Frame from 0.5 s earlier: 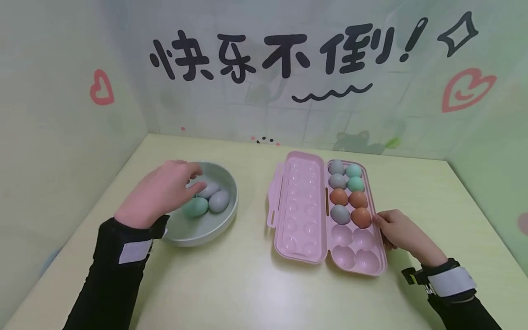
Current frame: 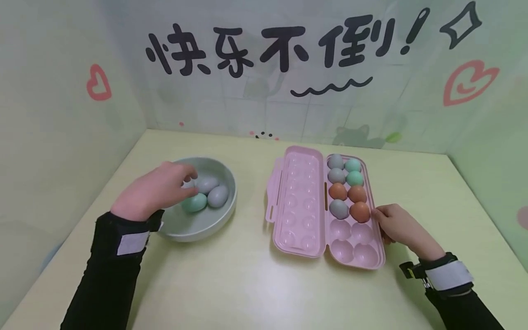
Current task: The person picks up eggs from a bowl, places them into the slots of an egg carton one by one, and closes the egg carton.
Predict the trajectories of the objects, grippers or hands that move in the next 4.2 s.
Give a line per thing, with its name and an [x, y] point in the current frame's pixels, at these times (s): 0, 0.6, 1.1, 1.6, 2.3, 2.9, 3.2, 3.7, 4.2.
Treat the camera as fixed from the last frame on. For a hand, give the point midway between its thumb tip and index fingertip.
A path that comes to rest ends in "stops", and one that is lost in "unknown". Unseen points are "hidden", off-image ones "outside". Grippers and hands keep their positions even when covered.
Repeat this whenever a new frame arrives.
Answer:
mint green egg: [194, 203] [194, 203] [196, 202] [196, 204] [198, 206] [189, 209] [188, 202] [207, 186] [261, 186]
left hand: [198, 186] [195, 196] [195, 198] [194, 200] [199, 210] [191, 209] [192, 202] [211, 189] [262, 190]

